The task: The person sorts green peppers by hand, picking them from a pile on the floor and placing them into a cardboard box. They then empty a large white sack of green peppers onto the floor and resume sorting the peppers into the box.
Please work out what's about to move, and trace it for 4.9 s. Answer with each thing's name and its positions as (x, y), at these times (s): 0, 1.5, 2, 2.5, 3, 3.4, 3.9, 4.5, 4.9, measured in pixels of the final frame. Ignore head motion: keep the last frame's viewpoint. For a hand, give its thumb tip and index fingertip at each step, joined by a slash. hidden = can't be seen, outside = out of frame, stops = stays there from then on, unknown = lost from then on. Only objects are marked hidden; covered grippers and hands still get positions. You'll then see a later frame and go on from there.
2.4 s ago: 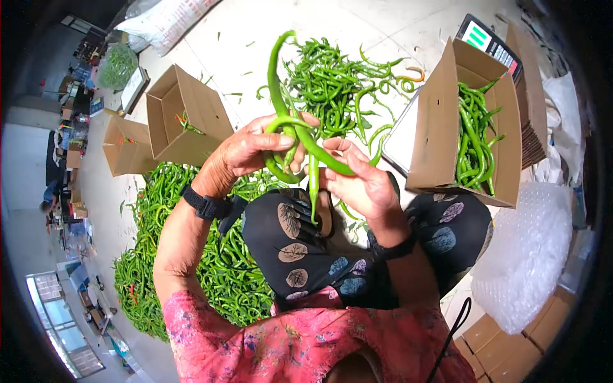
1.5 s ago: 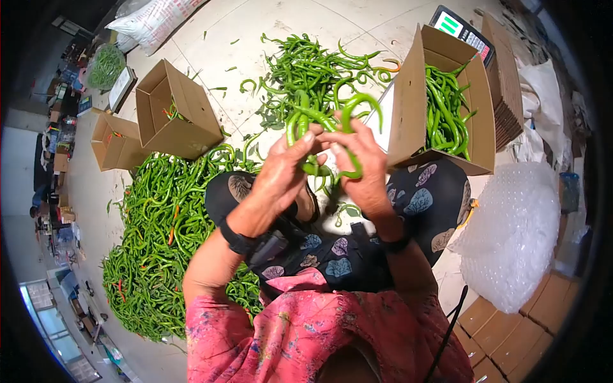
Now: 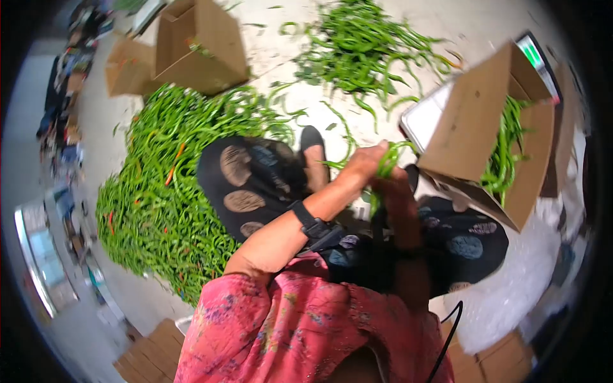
bunch of green peppers: (385, 165) (409, 156) (406, 162) (416, 182) (410, 183) (407, 173) (403, 176) (404, 161) (414, 171)
small curled green pepper: hidden hidden hidden (397, 137) (397, 137) (355, 118) (365, 99) (331, 121) hidden
left hand: (385, 144)/(392, 157) (382, 100)/(380, 91) (361, 176)/(361, 161) (381, 175)/(376, 187) (384, 143)/(380, 134) (353, 132)/(343, 132) (366, 108)/(356, 109) (328, 131)/(324, 131) (376, 167)/(382, 148)
right hand: (376, 177)/(370, 169) (406, 146)/(405, 141) (397, 160)/(394, 149) (403, 187)/(408, 176) (398, 183)/(402, 178) (395, 174)/(401, 167) (391, 178)/(397, 173) (398, 161)/(395, 156) (407, 173)/(402, 158)

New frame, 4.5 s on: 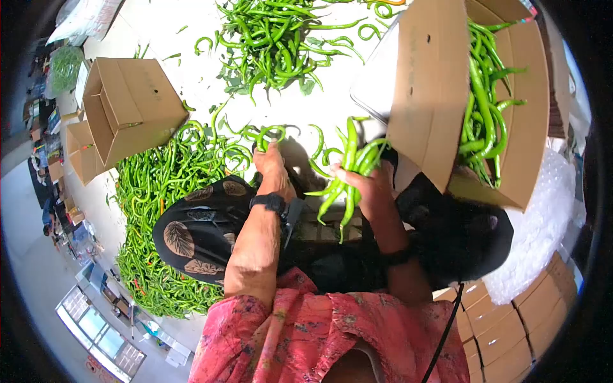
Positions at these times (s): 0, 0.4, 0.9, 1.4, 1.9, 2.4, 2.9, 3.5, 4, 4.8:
bunch of green peppers: (351, 168) (350, 181) (354, 190) (350, 200) (339, 218) (332, 201) (338, 201) (384, 217) (366, 207) (571, 200)
long curved green pepper: hidden (316, 143) (309, 137) (301, 153) (286, 170) (270, 168) (246, 174) (218, 235) (289, 186) (464, 112)
left hand: (274, 141)/(271, 142) (312, 195)/(313, 169) (309, 247)/(303, 219) (295, 263)/(274, 238) (232, 221)/(240, 208) (198, 163)/(212, 158) (204, 166)/(223, 157) (160, 259)/(181, 225) (319, 285)/(300, 243) unknown
right hand: (342, 172)/(338, 163) (340, 205)/(332, 184) (317, 241)/(315, 216) (311, 251)/(314, 218) (325, 259)/(316, 217) (331, 201)/(301, 193) (348, 202)/(316, 198) (420, 262)/(360, 246) (342, 276)/(328, 216) unknown

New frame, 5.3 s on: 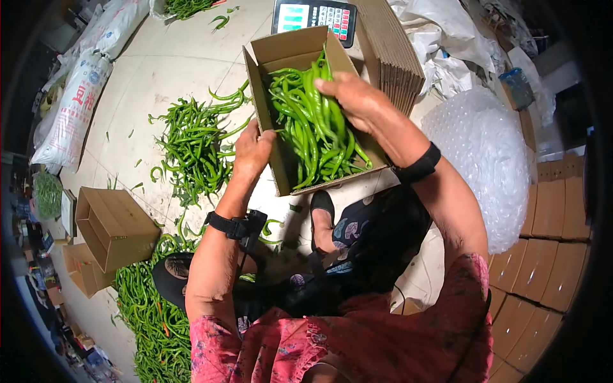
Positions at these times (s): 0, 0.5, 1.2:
bunch of green peppers: (326, 101) (305, 104) (305, 104)
long curved green pepper: (280, 154) (300, 159) (324, 163)
open cardboard box of green peppers: (311, 115) (293, 134) (311, 133)
left hand: (273, 130)/(265, 119) (273, 183)/(278, 186) (303, 137)/(304, 135)
right hand: (318, 87)/(313, 90) (331, 165)/(325, 154) (269, 298)/(270, 285)

